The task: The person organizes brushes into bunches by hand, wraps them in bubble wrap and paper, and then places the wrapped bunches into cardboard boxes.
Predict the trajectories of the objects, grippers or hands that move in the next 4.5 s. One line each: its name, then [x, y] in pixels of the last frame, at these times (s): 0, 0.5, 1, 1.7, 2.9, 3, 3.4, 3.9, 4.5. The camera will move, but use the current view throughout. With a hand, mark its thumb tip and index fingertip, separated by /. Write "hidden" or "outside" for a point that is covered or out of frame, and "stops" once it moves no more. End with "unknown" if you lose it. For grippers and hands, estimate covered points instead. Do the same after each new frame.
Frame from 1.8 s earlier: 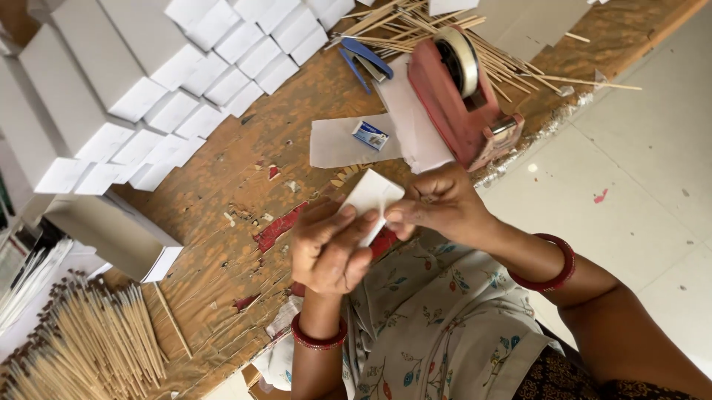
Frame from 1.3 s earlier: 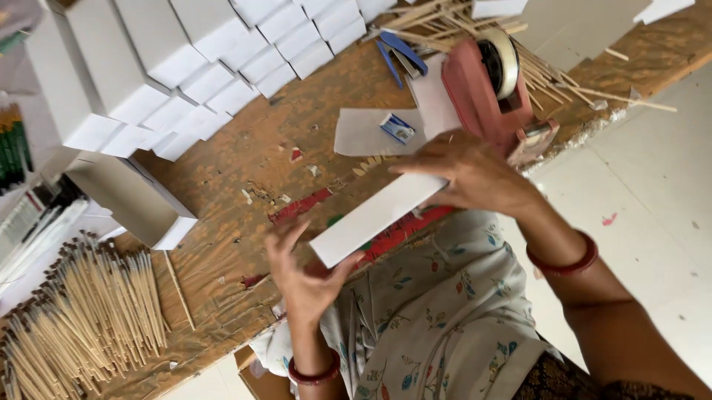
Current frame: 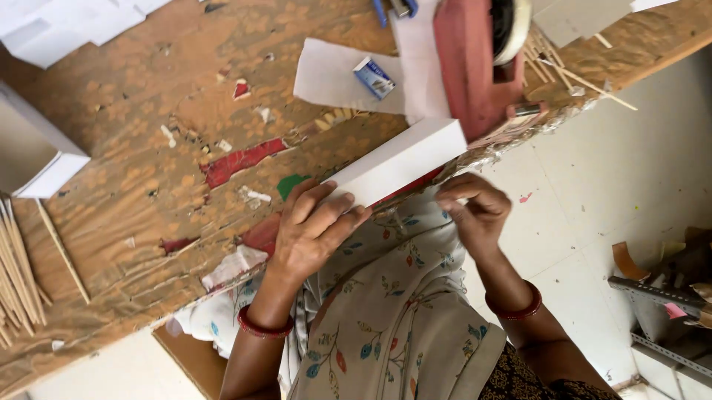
closed white cardboard box: [389, 167] [381, 163] [404, 154] [377, 199] [433, 212] [430, 211] [366, 173] [384, 165] [395, 155]
left hand: [360, 218]/[360, 211] [355, 207]/[347, 162] [371, 202]/[338, 161] [392, 242]/[381, 203] [452, 326]/[434, 296] [459, 321]/[455, 290] [346, 237]/[345, 178] [364, 198]/[363, 172] [366, 194]/[355, 191]
right hand: [443, 197]/[444, 198] [382, 191]/[375, 201] [409, 174]/[429, 137] [542, 121]/[565, 101] [478, 272]/[468, 268] [464, 254]/[465, 260] [394, 196]/[416, 119] [409, 174]/[406, 137] [526, 116]/[530, 114]

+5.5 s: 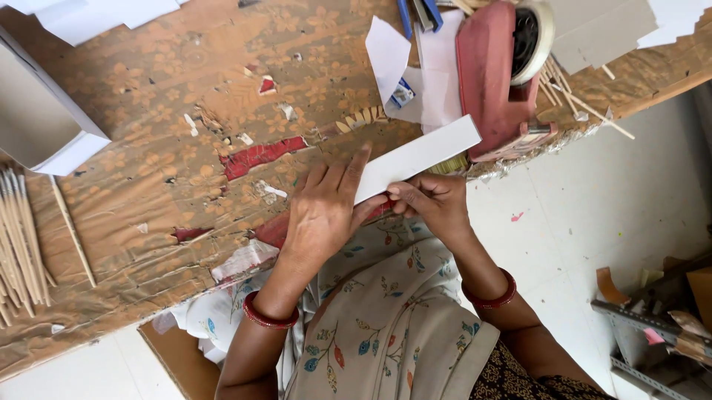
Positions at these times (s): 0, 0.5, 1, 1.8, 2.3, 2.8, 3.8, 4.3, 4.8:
closed white cardboard box: [409, 161] [362, 161] outside hidden hidden hidden outside stops
notched white box lid: outside outside outside outside [243, 154] [280, 144] [335, 91] outside outside
left hand: [383, 201]/[363, 146] [317, 176]/[323, 146] [298, 155]/[297, 130] [269, 139]/[278, 118] [220, 306]/[220, 316] [267, 295]/[260, 290] [207, 297]/[216, 299] unknown
right hand: [397, 187]/[394, 193] [437, 171]/[397, 136] outside outside [301, 178]/[288, 175] [301, 196]/[294, 191] [345, 131]/[331, 102] [385, 39]/[362, 17] outside

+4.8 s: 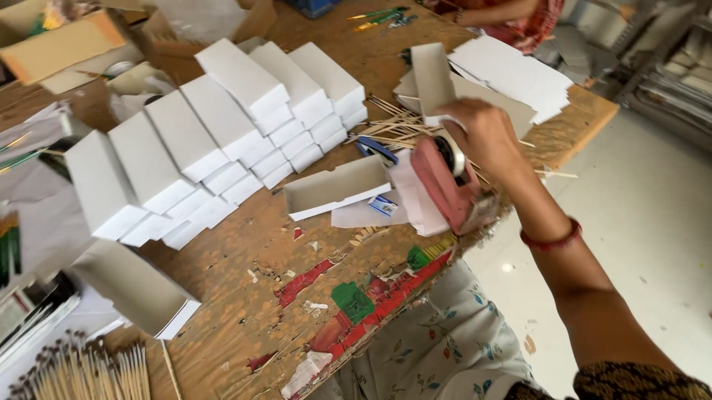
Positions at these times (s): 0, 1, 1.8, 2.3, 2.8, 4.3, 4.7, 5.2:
bubble wrap sheet: hidden [357, 325] [332, 351] [316, 369] [297, 399] [347, 283] [337, 274] [335, 290]
open white box tray: hidden hidden outside outside outside hidden [334, 282] [334, 293]
right hand: [442, 125]/[434, 113] [361, 310]/[362, 296] unknown

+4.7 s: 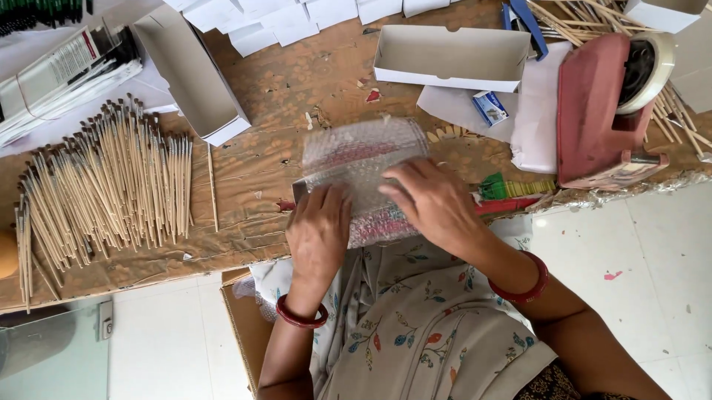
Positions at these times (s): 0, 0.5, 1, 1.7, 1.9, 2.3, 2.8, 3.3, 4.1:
notched white box lid: [451, 58] [451, 58] [451, 58] [451, 58] [451, 58] [451, 58] [451, 58] outside outside
bubble wrap sheet: [365, 180] [361, 191] [378, 183] [373, 181] [370, 199] [368, 191] [379, 182] [372, 113] [368, 50]
open white box tray: [358, 187] [358, 193] [381, 183] [376, 183] [370, 188] [366, 186] [383, 184] [379, 129] [368, 68]
thin white paper sheet: [462, 111] [462, 111] [446, 111] [377, 176] [370, 185] [372, 179] [387, 182] [382, 123] [371, 64]
left hand: [342, 191]/[333, 178] [368, 227]/[341, 207] [375, 221]/[357, 178] [336, 186]/[323, 189] [333, 196]/[314, 200] [389, 225]/[357, 189] [375, 222]/[355, 195] [361, 165]/[345, 139] [353, 115]/[337, 75]
right hand: [384, 189]/[390, 176] [385, 185]/[383, 151] [434, 138]/[433, 120] [372, 204]/[369, 177] [398, 177]/[407, 166] [396, 179]/[401, 165] [435, 111]/[436, 92] [556, 34]/[557, 6] [484, 45]/[487, 6]

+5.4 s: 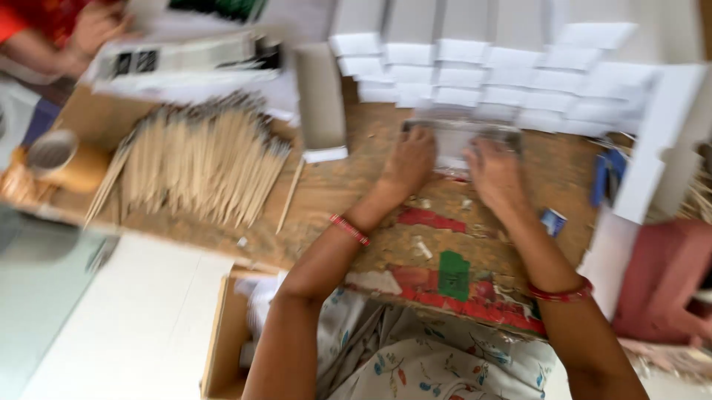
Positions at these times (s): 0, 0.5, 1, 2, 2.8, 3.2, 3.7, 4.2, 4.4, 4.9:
bubble wrap sheet: [458, 131] [447, 122] [439, 130] [470, 126] stops
open white box tray: [459, 144] [449, 140] [442, 146] [478, 148] stops
thin white paper sheet: [458, 142] [448, 137] [443, 144] [501, 150] stops
large bunch of wooden brushes: hidden hidden [213, 135] [429, 172] [423, 168] stops
small bunch of wooden brushes: hidden hidden hidden hidden hidden hidden [486, 157] [481, 165] [475, 168] [476, 169]
left hand: [443, 178]/[427, 143] [390, 125]/[412, 86] [232, 145]/[214, 138] [435, 198]/[447, 179] [442, 189]/[441, 178] [438, 186]/[441, 172] [444, 184]/[445, 166] [444, 186]/[443, 176] stops
right hand: [466, 152]/[474, 142] [331, 233]/[294, 243] [483, 150]/[469, 140] [445, 184]/[444, 156] [512, 117]/[501, 105] [481, 142]/[464, 134] [473, 163]/[468, 150] [471, 165]/[464, 156] [461, 170]/[455, 165] [453, 175]/[453, 164]

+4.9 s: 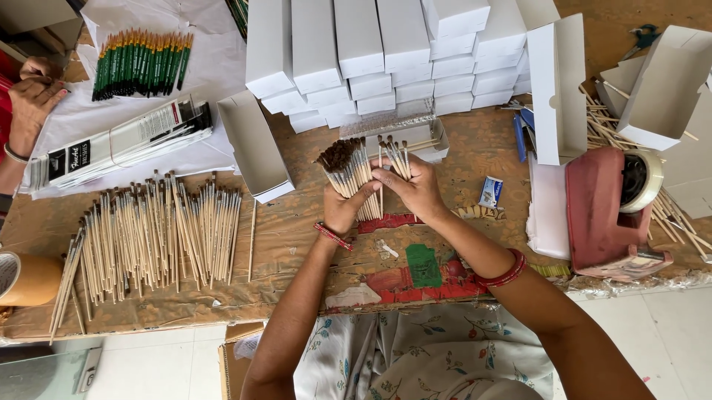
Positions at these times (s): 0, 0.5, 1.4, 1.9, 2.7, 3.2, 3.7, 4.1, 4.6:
large bunch of wooden brushes: [350, 173] [350, 176] [349, 176] [351, 174] [351, 178] [368, 181] [366, 167] [360, 173] [351, 176]
small bunch of wooden brushes: [397, 160] [396, 162] [398, 166] [396, 164] [406, 164] [613, 109] [480, 103] [411, 159] [441, 140]
left hand: [377, 186]/[373, 174] [375, 186]/[371, 174] [375, 186]/[372, 174] [379, 186]/[372, 174] [377, 189]/[373, 176] [393, 191]/[391, 181] [389, 184]/[384, 175] [384, 188]/[380, 173] [370, 180]/[367, 171]
right hand: [379, 172]/[376, 161] [380, 174]/[377, 166] [380, 176]/[377, 167] [380, 174]/[379, 168] [379, 175]/[379, 168] [605, 111]/[597, 91] [445, 109]/[439, 96] [386, 169]/[384, 164] [403, 154]/[401, 151]

